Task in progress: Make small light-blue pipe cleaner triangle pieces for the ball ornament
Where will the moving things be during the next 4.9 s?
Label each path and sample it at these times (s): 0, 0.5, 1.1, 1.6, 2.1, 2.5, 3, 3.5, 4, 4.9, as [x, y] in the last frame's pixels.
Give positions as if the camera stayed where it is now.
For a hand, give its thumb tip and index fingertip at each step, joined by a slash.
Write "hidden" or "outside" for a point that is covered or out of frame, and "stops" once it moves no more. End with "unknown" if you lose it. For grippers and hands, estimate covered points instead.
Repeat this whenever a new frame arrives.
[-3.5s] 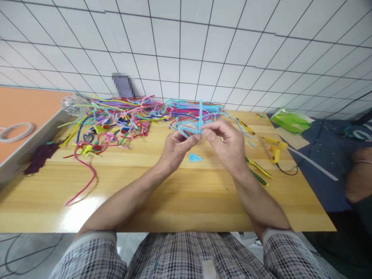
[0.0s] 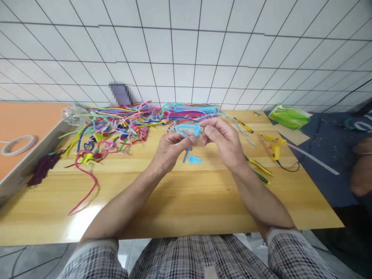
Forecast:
looped light-blue pipe cleaner: [189, 131] [191, 138] [190, 136] [188, 135] [190, 133] [187, 135] [185, 145] [189, 144] [188, 146] [195, 144]
left hand: [201, 139]/[193, 143] [199, 138]/[192, 133] [195, 136]/[189, 131] [189, 127]/[184, 130] [189, 130]/[186, 131] [187, 127]/[190, 127] [186, 139]/[188, 135] [188, 140]/[188, 136] [188, 144]/[188, 138] [200, 150]/[196, 141]
right hand: [199, 127]/[198, 129] [186, 139]/[198, 141] [188, 138]/[194, 136] [182, 140]/[189, 137] [184, 137]/[193, 140] [188, 136]/[194, 139] [186, 143]/[196, 146] [189, 144]/[198, 145] [186, 146]/[197, 146] [199, 142]/[200, 147]

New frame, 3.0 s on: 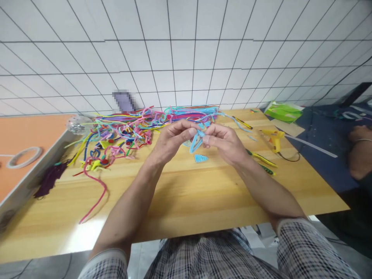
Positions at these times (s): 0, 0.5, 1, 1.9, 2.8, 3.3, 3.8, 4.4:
looped light-blue pipe cleaner: [197, 139] [201, 138] [200, 140] [205, 139] [209, 133] [208, 136] [208, 134] [208, 137]
left hand: [200, 132]/[198, 131] [202, 132]/[199, 131] [202, 136]/[199, 133] [212, 143]/[205, 137] [214, 135]/[206, 133] [212, 132]/[201, 137] [213, 136]/[203, 137] [211, 141]/[200, 143]
right hand: [198, 137]/[206, 141] [201, 138]/[208, 140] [199, 139]/[207, 140] [207, 137]/[209, 142] [203, 131]/[209, 132] [207, 126]/[209, 130] [201, 134]/[211, 133] [204, 128]/[213, 134]

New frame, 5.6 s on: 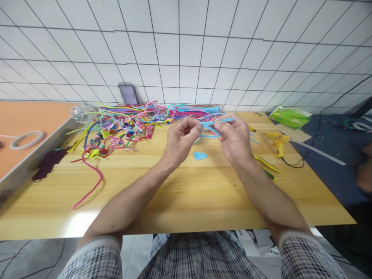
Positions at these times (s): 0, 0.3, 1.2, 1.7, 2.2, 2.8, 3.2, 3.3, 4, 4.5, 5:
looped light-blue pipe cleaner: [209, 129] [207, 127] [205, 127] [204, 120] [206, 122] [207, 120] [204, 117] [205, 118] [203, 127] [202, 124] [205, 128]
left hand: [207, 126]/[200, 130] [205, 125]/[199, 131] [206, 117]/[196, 124] [199, 112]/[194, 121] [201, 115]/[195, 124] [205, 116]/[195, 130] [202, 114]/[194, 128] [201, 114]/[195, 125] [202, 126]/[203, 128] [209, 125]/[201, 129] [208, 126]/[201, 132]
right hand: [213, 121]/[217, 123] [211, 126]/[212, 128] [197, 140]/[198, 134] [205, 121]/[207, 130] [198, 128]/[207, 134] [200, 129]/[210, 134] [198, 127]/[208, 132] [201, 127]/[209, 131] [204, 122]/[208, 131] [202, 125]/[202, 119] [202, 124]/[207, 125]

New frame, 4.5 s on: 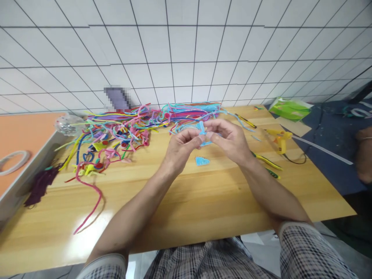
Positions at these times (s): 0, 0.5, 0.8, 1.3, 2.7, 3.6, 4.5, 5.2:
left hand: [212, 137]/[202, 139] [209, 136]/[202, 141] [205, 133]/[198, 139] [204, 133]/[201, 138] [206, 133]/[205, 137] [199, 129]/[196, 134] [208, 135]/[196, 137] [210, 138]/[199, 136]
right hand: [203, 135]/[202, 128] [203, 135]/[208, 135] [202, 134]/[201, 135] [203, 136]/[201, 140] [200, 136]/[204, 132] [196, 139]/[200, 138] [200, 139]/[200, 136] [199, 144]/[205, 141]

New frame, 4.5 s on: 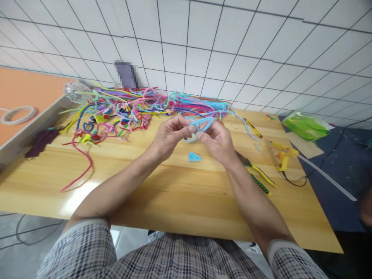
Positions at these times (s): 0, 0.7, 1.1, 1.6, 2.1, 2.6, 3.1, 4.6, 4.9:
looped light-blue pipe cleaner: [201, 126] [202, 129] [198, 127] [195, 125] [197, 128] [199, 128] [202, 131] [196, 174] [198, 176]
left hand: [200, 130]/[190, 130] [199, 133]/[191, 129] [199, 133]/[187, 135] [195, 126]/[189, 131] [202, 132]/[191, 134] [201, 129]/[192, 136] [208, 139]/[193, 142] [195, 184]/[194, 176] [194, 179]/[191, 178]
right hand: [192, 133]/[195, 130] [190, 137]/[198, 136] [185, 136]/[194, 136] [190, 131]/[199, 136] [201, 129]/[204, 131] [197, 133]/[204, 136] [197, 137]/[206, 141] [198, 174]/[194, 174] [195, 176]/[193, 176]

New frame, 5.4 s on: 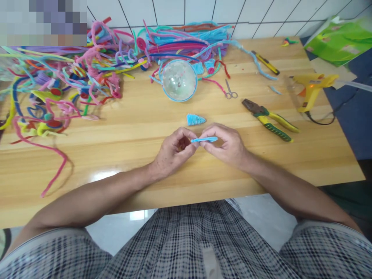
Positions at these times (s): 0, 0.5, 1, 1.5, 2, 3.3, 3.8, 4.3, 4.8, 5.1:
looped light-blue pipe cleaner: [204, 139] [203, 141] [204, 140] [198, 135] [197, 135] [196, 135] [194, 130] stops
yellow hot glue gun: [313, 85] [313, 85] [313, 85] [313, 85] [313, 85] [313, 83] [286, 72] [232, 127] [229, 132] [227, 133]
left hand: [201, 144]/[196, 143] [202, 145]/[197, 145] [201, 145]/[201, 144] [193, 141]/[193, 133] [193, 138]/[196, 134] [197, 136]/[193, 137] [195, 131]/[189, 132] stops
right hand: [201, 142]/[201, 144] [199, 142]/[201, 143] [200, 141]/[202, 141] [208, 137]/[209, 129] [200, 135]/[191, 137] [300, 93]/[317, 90] [263, 88]/[266, 92] [225, 136]/[224, 132] [222, 139]/[220, 135] [221, 140]/[220, 136]

